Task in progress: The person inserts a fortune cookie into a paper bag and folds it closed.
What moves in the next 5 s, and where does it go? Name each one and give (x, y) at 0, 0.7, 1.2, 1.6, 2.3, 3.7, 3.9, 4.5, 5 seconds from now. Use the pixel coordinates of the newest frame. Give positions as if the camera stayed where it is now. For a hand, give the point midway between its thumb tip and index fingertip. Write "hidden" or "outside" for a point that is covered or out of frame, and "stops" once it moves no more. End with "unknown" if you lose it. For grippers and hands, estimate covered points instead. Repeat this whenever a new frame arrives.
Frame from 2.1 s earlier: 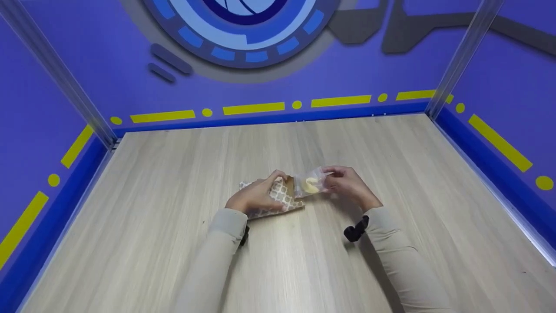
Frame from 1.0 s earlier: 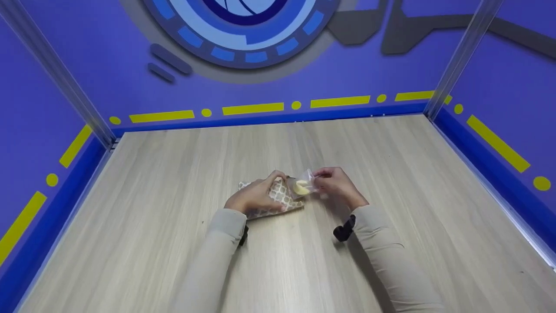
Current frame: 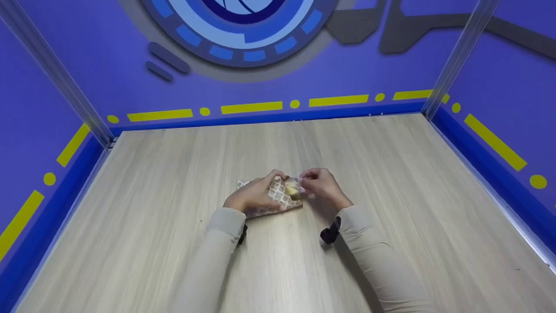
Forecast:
right hand: (304, 184) (298, 187) (294, 187) (291, 187) (291, 186) (296, 172) (298, 169) stops

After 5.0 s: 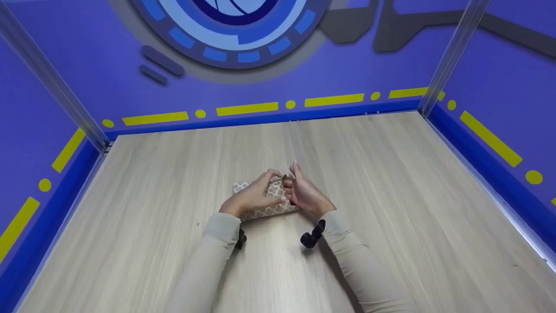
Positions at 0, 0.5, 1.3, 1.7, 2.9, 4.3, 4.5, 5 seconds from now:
patterned brown paper bag: (265, 197) (264, 201) (264, 205) (266, 195) (279, 190) (284, 192) stops
left hand: (286, 191) (281, 192) (277, 192) (275, 181) (273, 169) (275, 173) stops
right hand: (295, 167) (290, 176) (301, 176) (304, 175) (301, 165) (298, 170) stops

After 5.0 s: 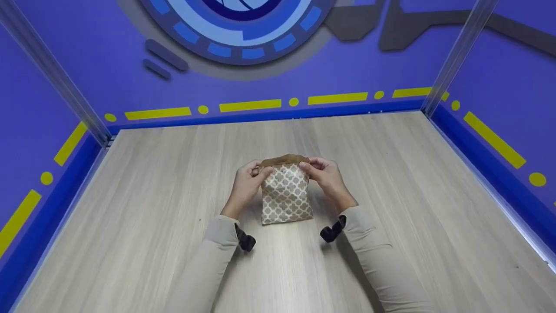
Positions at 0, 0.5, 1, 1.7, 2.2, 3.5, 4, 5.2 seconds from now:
patterned brown paper bag: (286, 190) (285, 191) (285, 195) (285, 199) (285, 201) (287, 203) (287, 203) (286, 208)
left hand: (275, 172) (274, 173) (274, 171) (274, 176) (274, 178) (276, 180) (275, 178) (283, 183)
right hand: (304, 168) (305, 169) (303, 169) (303, 175) (304, 178) (301, 178) (294, 173) (287, 184)

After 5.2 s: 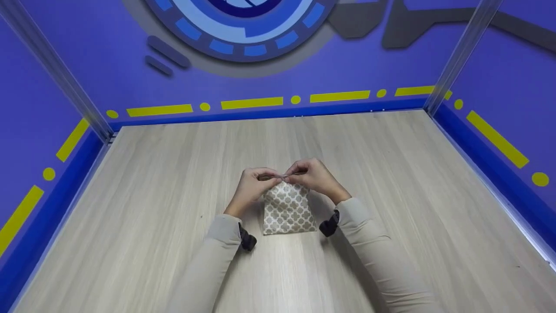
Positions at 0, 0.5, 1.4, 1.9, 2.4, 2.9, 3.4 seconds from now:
left hand: (285, 181) (284, 181) (277, 180) (274, 180) (276, 181) (274, 179) (274, 175)
right hand: (288, 181) (290, 181) (299, 178) (303, 179) (308, 180) (312, 176) (312, 172)

